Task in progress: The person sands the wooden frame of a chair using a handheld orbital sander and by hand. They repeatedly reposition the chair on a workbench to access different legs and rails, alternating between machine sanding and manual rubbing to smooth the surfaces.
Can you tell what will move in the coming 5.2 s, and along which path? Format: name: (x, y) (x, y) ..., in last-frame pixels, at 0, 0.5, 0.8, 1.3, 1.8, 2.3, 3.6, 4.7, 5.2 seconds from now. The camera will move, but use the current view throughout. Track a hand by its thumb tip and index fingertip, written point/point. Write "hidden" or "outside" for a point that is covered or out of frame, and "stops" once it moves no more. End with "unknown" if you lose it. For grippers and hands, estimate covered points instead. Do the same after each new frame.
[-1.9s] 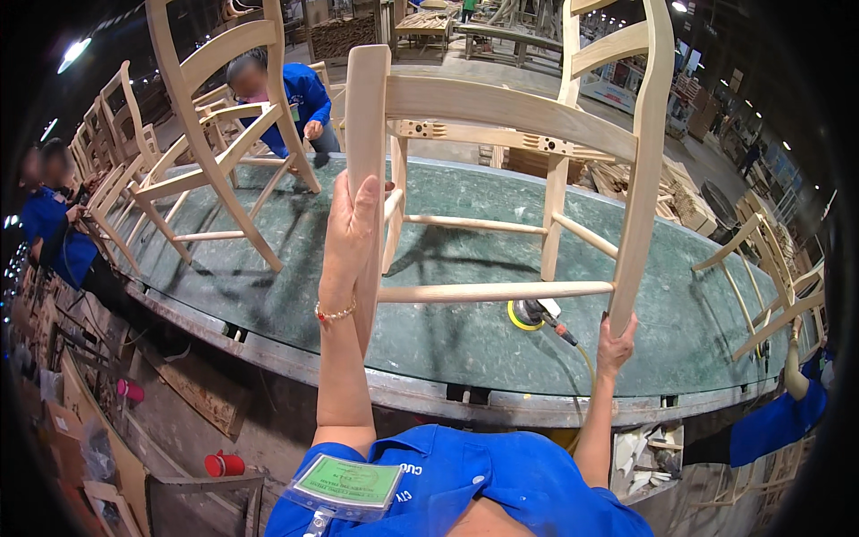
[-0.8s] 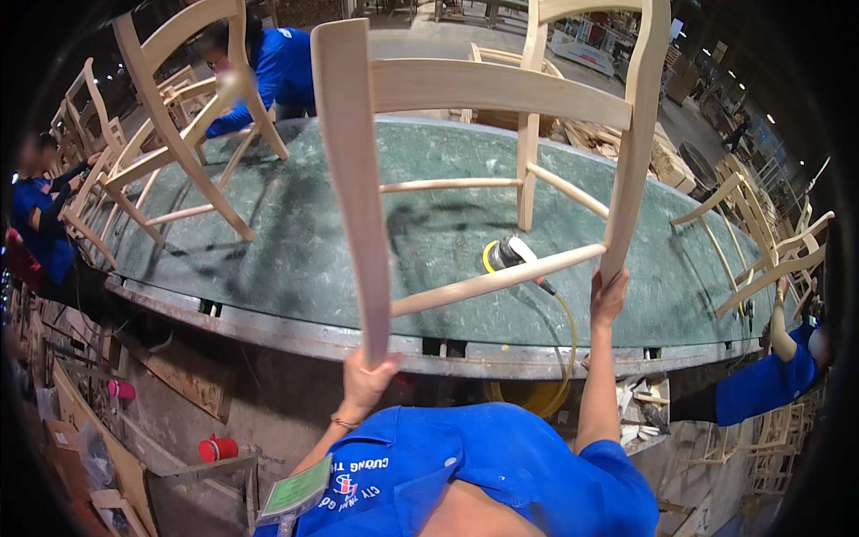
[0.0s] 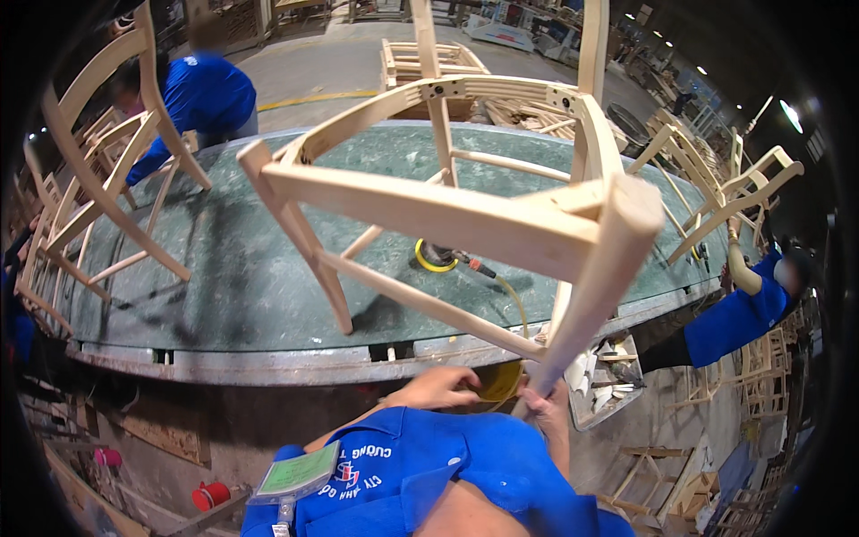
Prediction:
wooden chair frame: (450, 175) (488, 186) (477, 179) (458, 118) (461, 108) (449, 103) (481, 84) (506, 104) (517, 120)
small piece of sandpaper: hidden hidden hidden (571, 288) (587, 293) (604, 297) (603, 291) hidden hidden
left hand: (470, 396)/(472, 383) (324, 241)/(320, 236) (278, 240)/(270, 235) (292, 127)/(283, 140) (313, 79)/(304, 93) (324, 64)/(312, 76) (327, 58)/(315, 73) (390, 128)/(378, 125) (450, 237)/(446, 217)
right hand: (521, 391)/(529, 374) (569, 366)/(572, 368) (573, 364)/(565, 366) (592, 281)/(571, 288) (583, 283)/(580, 285) (589, 283)/(586, 285) (590, 276)/(592, 276) (598, 269)/(625, 258) (427, 341)/(438, 315)

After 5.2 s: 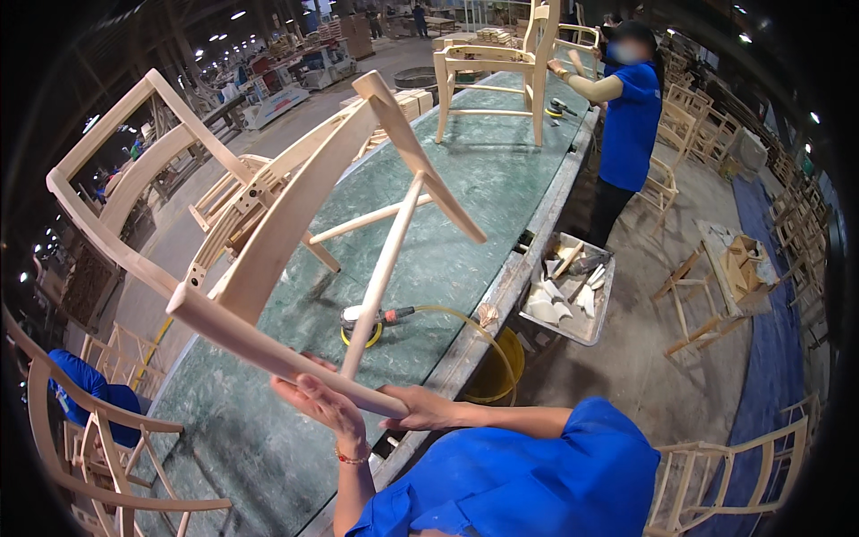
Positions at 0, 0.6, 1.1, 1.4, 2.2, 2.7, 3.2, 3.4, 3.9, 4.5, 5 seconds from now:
wooden chair frame: (275, 228) (312, 218) (349, 228) (324, 237) (296, 221) (275, 208) (269, 208) (263, 213) (268, 216) (275, 207) (266, 213)
orbital sander with yellow pad: (360, 326) (360, 326) (360, 326) (360, 326) (360, 326) (360, 326) (332, 291) (266, 278) (248, 260) (249, 260) (269, 270)
small piece of sandpaper: hidden hidden hidden hidden hidden hidden (328, 272) (260, 255) hidden hidden hidden
left hand: (299, 377)/(294, 355) (257, 325)/(235, 331) (274, 357)/(252, 353) (240, 347)/(218, 348) (214, 263)/(210, 276) (204, 266)/(205, 280) (200, 247)/(202, 271) (209, 248)/(197, 271) (204, 242)/(195, 255) (207, 233)/(199, 238) (208, 238)/(192, 257)
right hand: (384, 426)/(376, 399) (469, 337)/(474, 311) (517, 341)/(518, 325) (522, 284)/(521, 278) (485, 212)/(495, 203) (400, 326)/(391, 298) (346, 294)/(318, 279) (280, 274)/(250, 269) (238, 290)/(228, 299) (236, 288)/(227, 298) (278, 277)/(258, 283)

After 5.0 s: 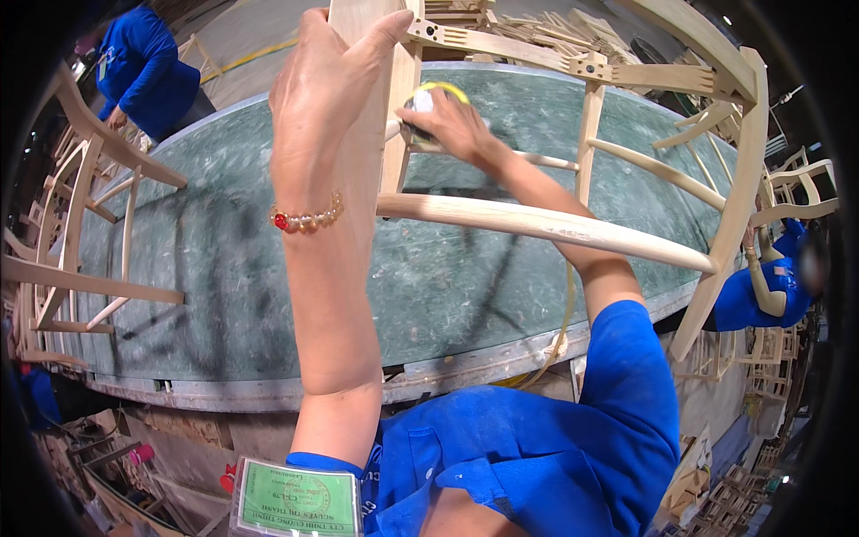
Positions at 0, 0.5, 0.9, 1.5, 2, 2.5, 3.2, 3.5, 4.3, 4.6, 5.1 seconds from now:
wooden chair frame: (537, 74) (545, 77) (562, 89) (554, 98) (561, 75) (583, 67) (583, 116) (594, 157) (582, 157) (603, 183) (594, 156)
orbital sander with yellow pad: (429, 113) (410, 161) (385, 145) (442, 205) (474, 296) (483, 301) stops
small piece of sandpaper: hidden (455, 173) hidden hidden hidden (500, 279) hidden hidden hidden hidden (531, 412)
left hand: (414, 16)/(346, 19) (419, 20)/(345, 32) (431, 16)/(365, 26) (400, 16)/(345, 29) (378, 32)/(335, 23) (383, 54)/(338, 39) (387, 184)/(311, 132) (377, 252)/(307, 204) (418, 196)/(393, 160) (452, 178)/(451, 175) (325, 222)/(323, 210)
right hand: (427, 124)/(398, 111) (399, 184)/(378, 169) (357, 156)/(346, 153) (424, 215)/(412, 193) (469, 312)/(474, 278) (470, 307)/(485, 266) (332, 367)/(347, 301) (326, 372)/(330, 335) (494, 415)/(527, 392) (497, 418)/(529, 401) (537, 431)/(531, 401)

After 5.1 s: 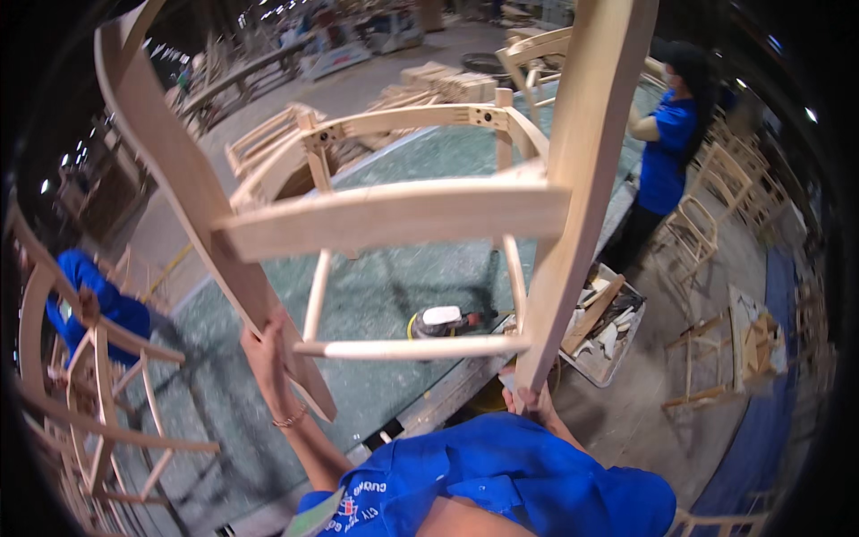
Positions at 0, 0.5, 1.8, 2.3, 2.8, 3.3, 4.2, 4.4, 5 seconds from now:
wooden chair frame: (403, 188) (361, 157) (377, 134) (372, 101) (353, 81) (349, 69) (347, 87) (356, 112) (342, 124)
small piece of sandpaper: (509, 380) (522, 298) (552, 195) (547, 192) (546, 193) (549, 193) (522, 235) hidden hidden
left hand: (280, 308)/(279, 307) (254, 214)/(258, 226) (262, 133)/(262, 144) (259, 132)/(261, 150) (264, 138)/(266, 153) (266, 138)/(267, 160) (264, 134)/(265, 157) (270, 131)/(268, 146) (270, 127)/(270, 141)
right hand: (520, 389)/(507, 374) (547, 281)/(523, 283) (526, 190)/(529, 183) (524, 187)/(525, 180) (526, 190)/(527, 179) (526, 189)/(528, 180) (522, 212)/(510, 205) (437, 332)/(432, 295) (438, 331)/(409, 301)

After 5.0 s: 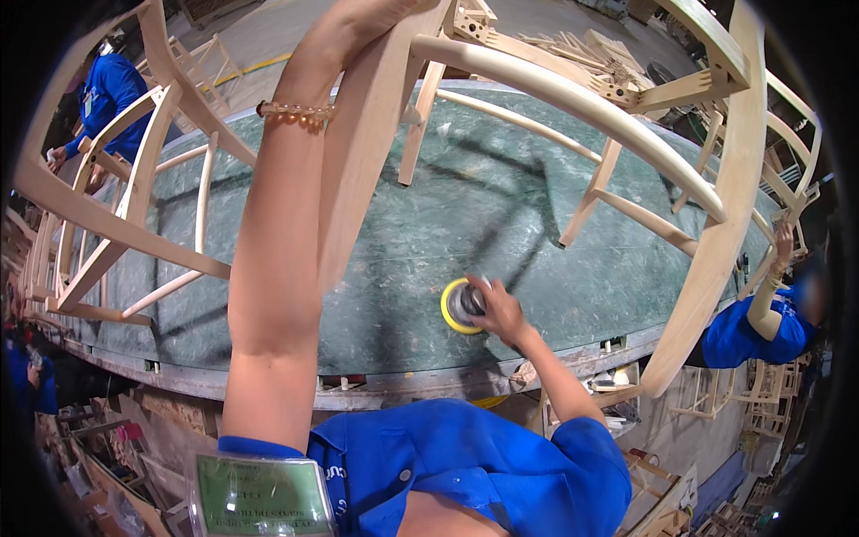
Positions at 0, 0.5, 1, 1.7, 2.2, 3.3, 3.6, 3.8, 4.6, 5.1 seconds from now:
wooden chair frame: (564, 60) (569, 65) (562, 72) (555, 95) (556, 86) (595, 67) (634, 113) hidden (669, 196) (345, 228)
orbital sander with yellow pad: (466, 305) (414, 148) (453, 114) (464, 151) (592, 223) (426, 317) (426, 317) (426, 317) (426, 317) (415, 321)
small piece of sandpaper: hidden hidden hidden (491, 135) (614, 238) (654, 363) (662, 424) (652, 403) (621, 351) (555, 313)
left hand: outside/(441, 5) outside outside outside outside (395, 34)/(385, 37) (354, 259)/(338, 213) (339, 345)/(351, 329) (627, 274)/(609, 246) (458, 324)/(460, 305)
right hand: (474, 320)/(470, 274) (411, 158)/(383, 146) (450, 129)/(430, 101) (463, 160)/(476, 118) (585, 226)/(620, 216) (445, 329)/(463, 290) (635, 393)/(693, 395) (606, 400)/(635, 383) (605, 341)/(639, 330) (540, 311)/(559, 294)

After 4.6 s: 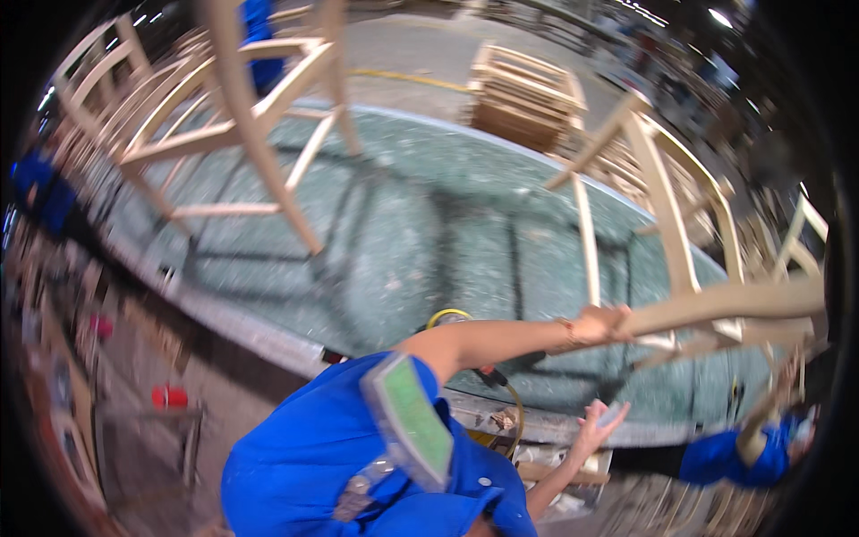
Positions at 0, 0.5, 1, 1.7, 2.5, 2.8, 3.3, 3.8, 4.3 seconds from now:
wooden chair frame: (678, 262) (509, 182) stops
wooden chair frame: (228, 107) (228, 107) (228, 107) (262, 144) (326, 105) (327, 96) (338, 83) (352, 75) (358, 72)
small piece of sandpaper: (609, 416) (562, 366) (323, 174) (363, 148) (442, 104) (284, 191) hidden hidden hidden
left hand: (632, 343)/(623, 319) (486, 338)/(490, 326) (261, 311)/(268, 306) (127, 246)/(102, 233) (154, 103)/(155, 85) (163, 86)/(165, 65) (185, 63)/(186, 61) (204, 54)/(205, 53) (201, 51)/(202, 50)
right hand: (598, 402)/(629, 402) (550, 359)/(570, 352) (294, 186)/(319, 161) (363, 209)/(387, 201) (427, 116)/(460, 100) (284, 202)/(285, 169) (255, 188)/(247, 160) (255, 166)/(254, 137) (233, 152)/(232, 128)

